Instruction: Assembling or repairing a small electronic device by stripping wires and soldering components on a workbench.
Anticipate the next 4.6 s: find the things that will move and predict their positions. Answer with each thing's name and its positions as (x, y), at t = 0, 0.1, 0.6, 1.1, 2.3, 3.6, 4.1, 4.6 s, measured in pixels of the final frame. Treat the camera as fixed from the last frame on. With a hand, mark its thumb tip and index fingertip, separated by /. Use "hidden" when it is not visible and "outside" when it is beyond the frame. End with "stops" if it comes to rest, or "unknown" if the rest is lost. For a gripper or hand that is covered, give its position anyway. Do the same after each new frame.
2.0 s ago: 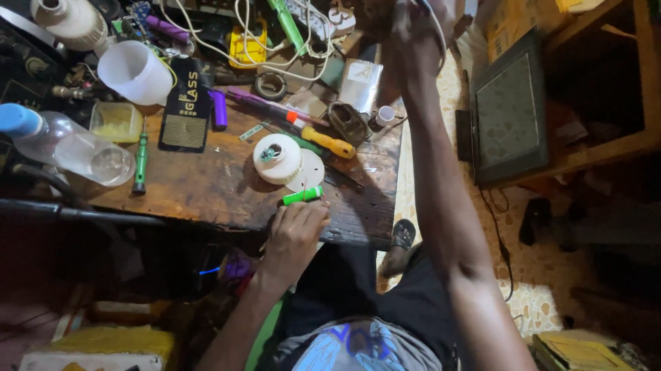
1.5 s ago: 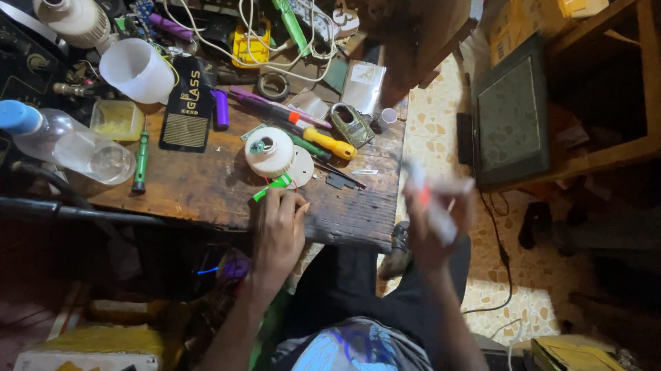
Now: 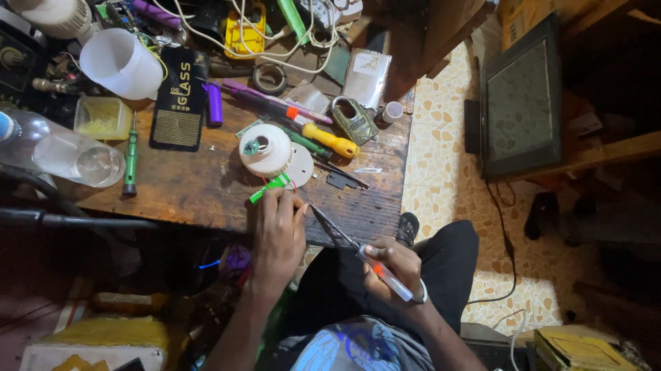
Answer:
right hand: (366, 265)/(370, 254) (367, 265)/(368, 255) (367, 264)/(369, 256) (367, 264)/(370, 256) (382, 261)/(382, 249) (362, 264)/(366, 254) stops

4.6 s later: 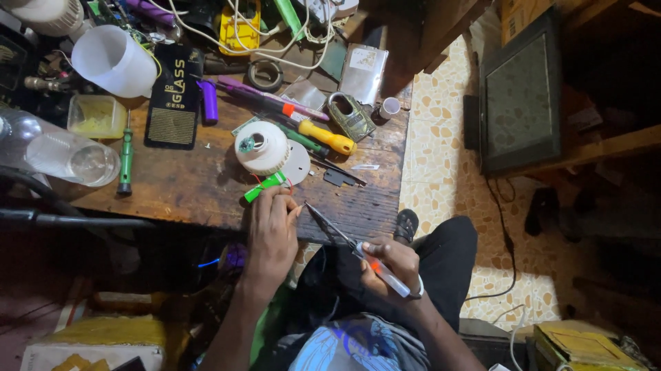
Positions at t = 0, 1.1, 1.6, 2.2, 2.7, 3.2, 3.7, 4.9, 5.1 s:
soldering iron with clear handle: (372, 263) (382, 252) (401, 238) (376, 258) (374, 265) (385, 258) (390, 255) (442, 229) (383, 259)
right hand: (362, 261)/(366, 250) (377, 251)/(380, 237) (394, 243)/(401, 229) (368, 262)/(380, 255) (367, 266)/(376, 263) (379, 259)/(386, 252) (384, 251)/(392, 245) (472, 210)/(453, 212) (373, 260)/(384, 250)

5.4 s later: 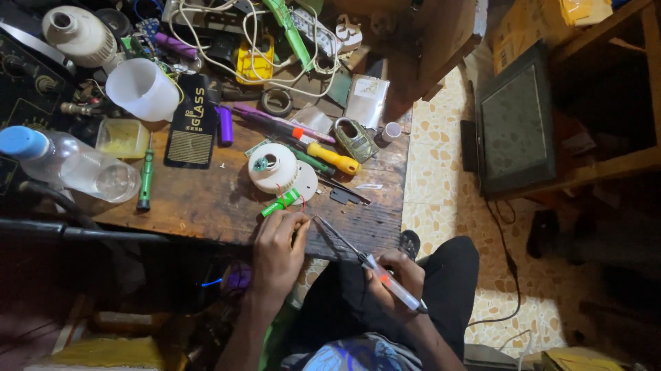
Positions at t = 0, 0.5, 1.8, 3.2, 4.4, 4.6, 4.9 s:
soldering iron with clear handle: (380, 273) (380, 270) (376, 274) (378, 271) (426, 273) (446, 229) (487, 71)
right hand: (370, 271)/(378, 265) (366, 268)/(376, 261) (365, 273)/(376, 267) (368, 269)/(377, 264) (415, 269)/(421, 261) (433, 221)/(442, 216) (472, 61)/(488, 72)

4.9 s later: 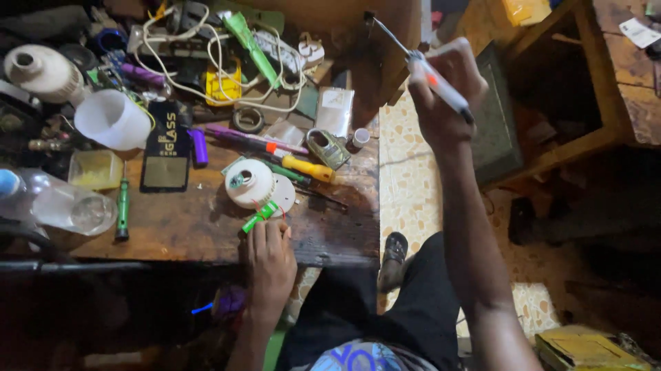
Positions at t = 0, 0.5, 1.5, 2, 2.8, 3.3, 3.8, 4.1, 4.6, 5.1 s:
soldering iron with clear handle: (429, 75) (417, 84) (361, 271) stops
right hand: (414, 68)/(429, 76) (403, 76)/(421, 89) (349, 270)/(360, 265) stops

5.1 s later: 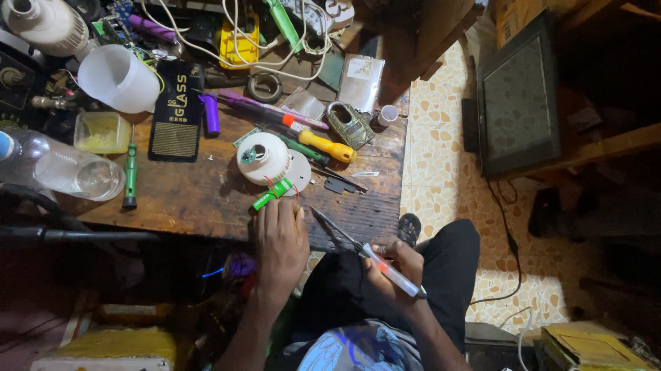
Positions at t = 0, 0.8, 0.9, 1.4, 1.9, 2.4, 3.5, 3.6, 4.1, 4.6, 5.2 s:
soldering iron with clear handle: (378, 262) (378, 263) (378, 263) (375, 264) (383, 258) (486, 44) outside stops
right hand: (368, 261)/(378, 256) (368, 262)/(377, 255) (368, 262)/(377, 256) (365, 263)/(375, 255) (373, 256)/(381, 250) (469, 33)/(488, 42) (323, 212)/(319, 203) (325, 216)/(322, 207) (317, 218)/(320, 217) (323, 216)/(323, 217) (316, 225)/(316, 222)

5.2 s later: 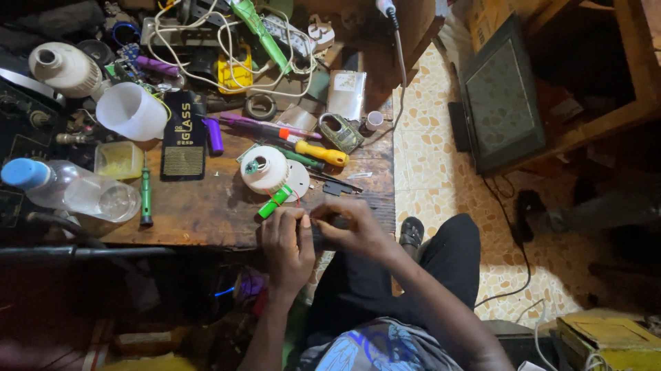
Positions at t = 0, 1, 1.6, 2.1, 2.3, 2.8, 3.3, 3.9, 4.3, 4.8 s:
green cylindrical battery: (275, 202) (275, 202) (275, 202) (275, 202) (275, 202) (275, 202) (288, 207) (281, 216) stops
small green circuit board: (251, 167) (251, 167) (251, 167) (251, 167) (251, 167) (251, 167) (247, 167) (248, 173) (259, 179) (267, 177)
left hand: (307, 218)/(307, 219) (307, 221)/(308, 228) (308, 220)/(308, 227) (308, 221)/(307, 227) (306, 220)/(307, 226) (302, 220)/(305, 227) (249, 171)/(248, 159) (241, 174)/(233, 169) (254, 177)/(246, 176) (269, 183)/(257, 180)
right hand: (313, 223)/(313, 220) (313, 227)/(318, 227) (321, 217)/(317, 219) (313, 226)/(316, 227) (311, 225)/(314, 223) (313, 221)/(310, 216) (280, 173)/(279, 170) (263, 180)/(269, 171) (275, 190)/(275, 178) (282, 181)/(281, 178)

